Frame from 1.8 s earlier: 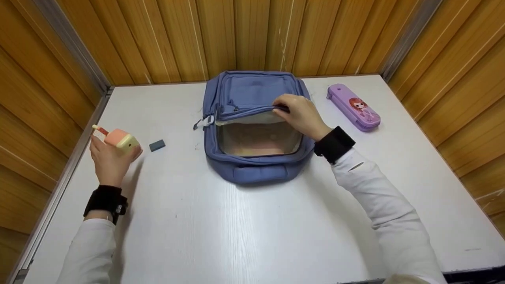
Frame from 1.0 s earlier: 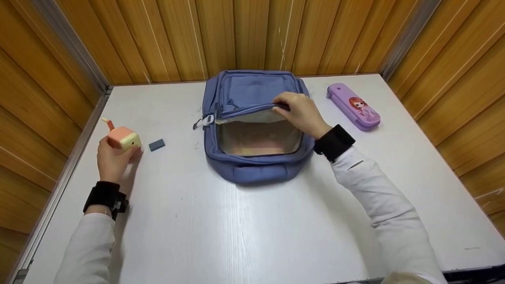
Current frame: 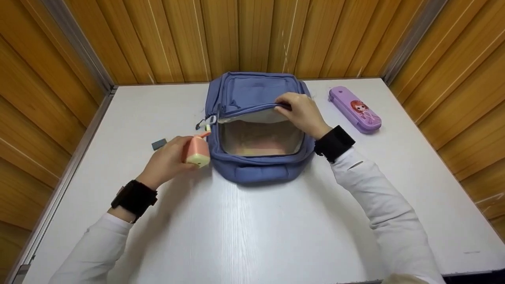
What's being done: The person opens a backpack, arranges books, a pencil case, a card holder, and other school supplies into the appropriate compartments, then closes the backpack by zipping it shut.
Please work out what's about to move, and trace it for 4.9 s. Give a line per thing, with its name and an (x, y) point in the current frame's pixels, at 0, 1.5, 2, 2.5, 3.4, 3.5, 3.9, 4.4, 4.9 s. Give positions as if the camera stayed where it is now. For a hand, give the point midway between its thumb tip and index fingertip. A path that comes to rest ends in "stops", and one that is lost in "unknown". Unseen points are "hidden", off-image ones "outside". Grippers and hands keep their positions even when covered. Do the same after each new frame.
pink and cream pencil sharpener: (198, 151) (251, 131) hidden hidden hidden hidden (250, 133) stops
left hand: (198, 155) (254, 135) unknown
right hand: (279, 109) (280, 110) (282, 114) (281, 116) (281, 117) (281, 117) (280, 119) (281, 122) (304, 125)

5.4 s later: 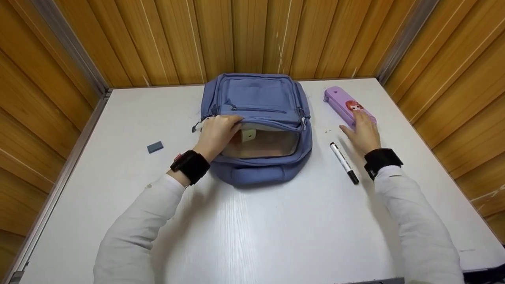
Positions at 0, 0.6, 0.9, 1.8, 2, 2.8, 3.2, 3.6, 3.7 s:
purple cartoon pencil case: (349, 107) (349, 108) (348, 108) (348, 121) (348, 127) (319, 150) (301, 142) (289, 137) (288, 136)
right hand: (352, 122) (369, 123) (366, 126) (372, 135) (374, 142) (346, 161) (319, 150) (297, 140) (296, 139)

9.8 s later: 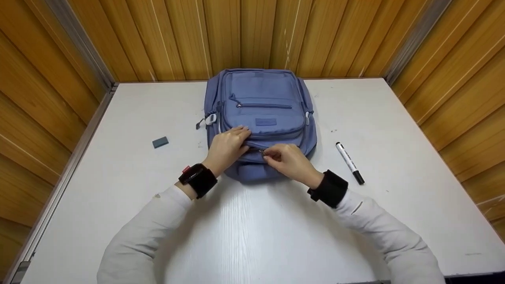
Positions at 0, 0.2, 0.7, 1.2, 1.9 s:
left hand: (253, 141) (253, 141) (253, 141) (257, 142) (265, 154)
right hand: (268, 159) (274, 152) (283, 143) stops

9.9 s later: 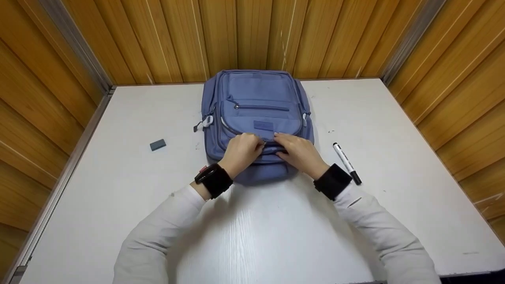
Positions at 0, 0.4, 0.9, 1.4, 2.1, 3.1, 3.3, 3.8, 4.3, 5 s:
left hand: (264, 150) (268, 152) (259, 138) (252, 137) stops
right hand: (280, 148) (280, 148) (279, 148) (278, 147) (273, 147) (307, 140) (312, 134) (312, 119) (309, 111) (307, 112)

